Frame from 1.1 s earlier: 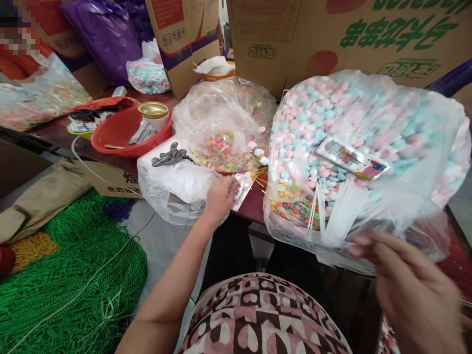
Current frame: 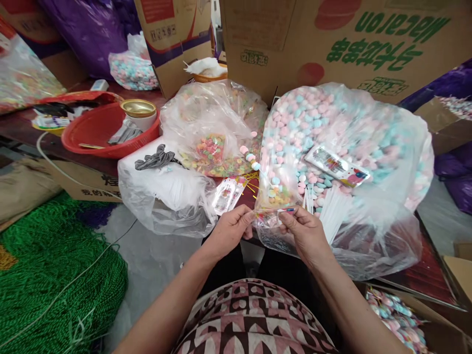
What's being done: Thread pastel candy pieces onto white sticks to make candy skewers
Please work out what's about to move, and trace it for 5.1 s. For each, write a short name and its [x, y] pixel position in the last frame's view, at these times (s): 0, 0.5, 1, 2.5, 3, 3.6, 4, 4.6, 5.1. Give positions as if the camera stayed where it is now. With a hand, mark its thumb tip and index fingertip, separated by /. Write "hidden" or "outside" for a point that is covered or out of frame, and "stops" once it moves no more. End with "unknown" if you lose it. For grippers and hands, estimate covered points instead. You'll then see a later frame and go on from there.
pastel candy skewer on white stick: [250, 157] [249, 159] [258, 155] [288, 214] [291, 216] [293, 218] [291, 219] [286, 226] [284, 184]
clear printed candy wrapper: [271, 211] [236, 196] [222, 191] [243, 207] [246, 208] [249, 211] [247, 209] [253, 220] [264, 215]
left hand: [256, 212]/[253, 223] [221, 195]/[223, 210] [211, 194]/[218, 202] [225, 202]/[227, 212] [229, 202]/[231, 212] [232, 203]/[228, 213] [229, 202]/[227, 213] [238, 210]/[233, 223] [236, 209]/[232, 222]
right hand: [278, 210]/[281, 218] [263, 176]/[263, 178] [271, 171]/[270, 176] [315, 228]/[312, 228] [315, 233]/[313, 233] [321, 235]/[318, 234] [318, 234]/[316, 234] [321, 239]/[319, 240] [301, 217]/[297, 219]

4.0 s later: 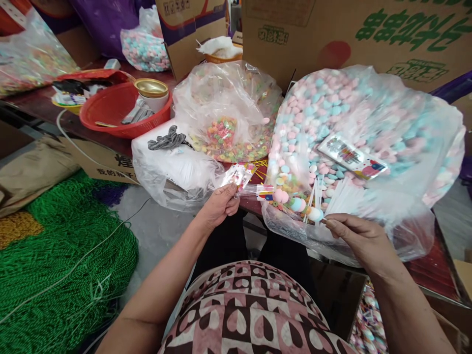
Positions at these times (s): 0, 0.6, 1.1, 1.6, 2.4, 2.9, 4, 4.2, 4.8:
pastel candy skewer on white stick: [298, 205] [292, 211] [296, 169] [273, 178] [269, 179] [264, 180] [295, 209] [288, 209] [278, 197]
clear printed candy wrapper: [254, 192] [261, 203] [272, 198] [266, 199] [268, 203] [274, 209] [260, 199] [265, 204] [246, 177]
left hand: [238, 183]/[235, 195] [246, 191]/[240, 204] [245, 190]/[239, 204] [247, 193]/[248, 201] [256, 195]/[258, 199] [260, 202]/[259, 211] [245, 187]/[240, 199] [251, 190]/[248, 202] [201, 164]/[243, 157]
right hand: [325, 220]/[322, 221] [327, 225]/[325, 226] [310, 200]/[305, 203] [296, 199]/[287, 204] [288, 198]/[280, 206] [284, 202]/[278, 209] [330, 225]/[325, 224] [318, 223]/[315, 223] [299, 217]/[292, 217]

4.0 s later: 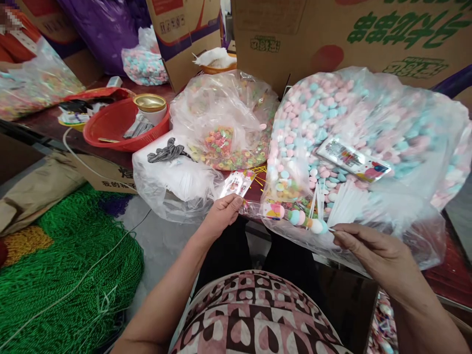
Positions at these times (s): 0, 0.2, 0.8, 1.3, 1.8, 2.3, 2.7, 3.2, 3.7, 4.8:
pastel candy skewer on white stick: [296, 217] [289, 217] [278, 205] [278, 205] [270, 207] [260, 211] [260, 209] [261, 215] stops
clear printed candy wrapper: [260, 208] [264, 214] [242, 189] [247, 189] [240, 186] [236, 189] [236, 188] [230, 193] [233, 193] [239, 186]
left hand: [243, 197]/[240, 208] [249, 201]/[247, 212] [196, 179]/[238, 169] [224, 208]/[254, 172] [229, 198]/[256, 183] [244, 188]/[253, 193] [259, 198]/[267, 202] [249, 192]/[256, 200] [256, 198]/[263, 206] [263, 200]/[268, 206]
right hand: [334, 234]/[328, 232] [320, 232]/[318, 232] [300, 227]/[294, 225] [298, 227]/[292, 229] [290, 229]/[285, 233] [281, 233]/[279, 234] [279, 230]/[274, 231] [280, 234]/[274, 233] [276, 236]/[271, 234] [276, 238]/[269, 243]

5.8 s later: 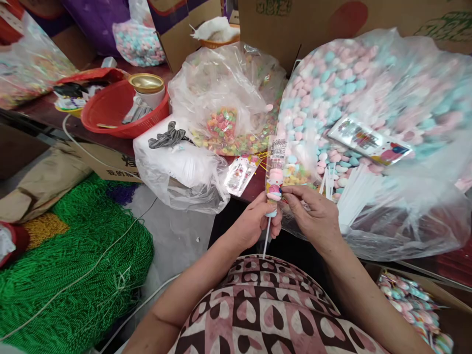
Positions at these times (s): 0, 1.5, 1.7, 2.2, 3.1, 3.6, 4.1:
pastel candy skewer on white stick: [274, 193] [272, 198] [272, 199] [273, 199] stops
clear printed candy wrapper: [277, 165] [275, 175] [278, 175] [276, 175] [280, 175] [286, 182] [286, 181]
left hand: [278, 202]/[278, 203] [278, 201]/[276, 201] [277, 202]/[279, 205] [278, 202]/[278, 202] [278, 205]/[275, 192] stops
right hand: [287, 194]/[280, 190] [282, 200]/[277, 198] [281, 201]/[275, 200] [282, 200]/[276, 200] [285, 204]/[281, 207] [280, 207]/[275, 204] [285, 203]/[278, 203]

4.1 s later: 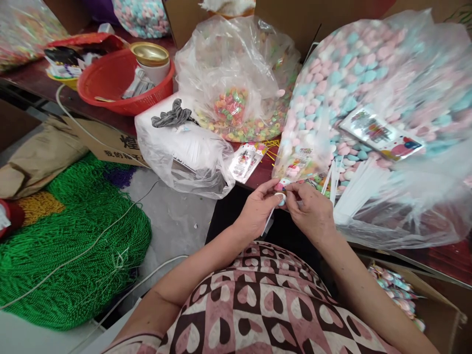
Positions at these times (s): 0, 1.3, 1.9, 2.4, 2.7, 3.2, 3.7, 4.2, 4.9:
pastel candy skewer on white stick: [282, 189] [281, 187] [281, 190] [278, 173] [275, 174] [274, 170] [278, 167] [275, 168] [277, 177]
clear printed candy wrapper: [295, 168] [288, 168] [288, 177] [281, 158] [275, 162] [271, 157] [275, 159] [269, 151] [275, 162]
left hand: [287, 194]/[281, 179] [282, 188]/[277, 179] [281, 188]/[275, 181] [275, 177]/[268, 175] [275, 180]/[270, 178] [274, 185]/[277, 186] [277, 185]/[277, 183] [283, 179]/[288, 180] [284, 189]/[285, 198]
right hand: [291, 190]/[285, 190] [289, 193]/[284, 191] [289, 197]/[283, 199] [267, 211]/[269, 212] [271, 209]/[273, 213] [283, 201]/[277, 203] [286, 199]/[278, 199] [279, 202]/[272, 199] [290, 188]/[285, 185]

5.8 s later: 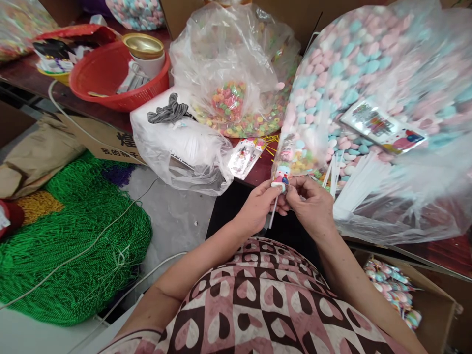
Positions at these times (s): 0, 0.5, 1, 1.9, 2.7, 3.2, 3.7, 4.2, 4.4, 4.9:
pastel candy skewer on white stick: [282, 172] [281, 172] [283, 176] [286, 182] [285, 178] [282, 184] [289, 175] stops
clear printed candy wrapper: [285, 160] [285, 161] [292, 161] [295, 165] [289, 167] [285, 179] [292, 164] stops
right hand: [288, 187]/[286, 189] [288, 183]/[283, 180] [289, 189]/[284, 192] [290, 199]/[287, 202] [290, 190]/[286, 188] [290, 195]/[286, 198] [295, 195]/[292, 191] [292, 192]/[288, 189] stops

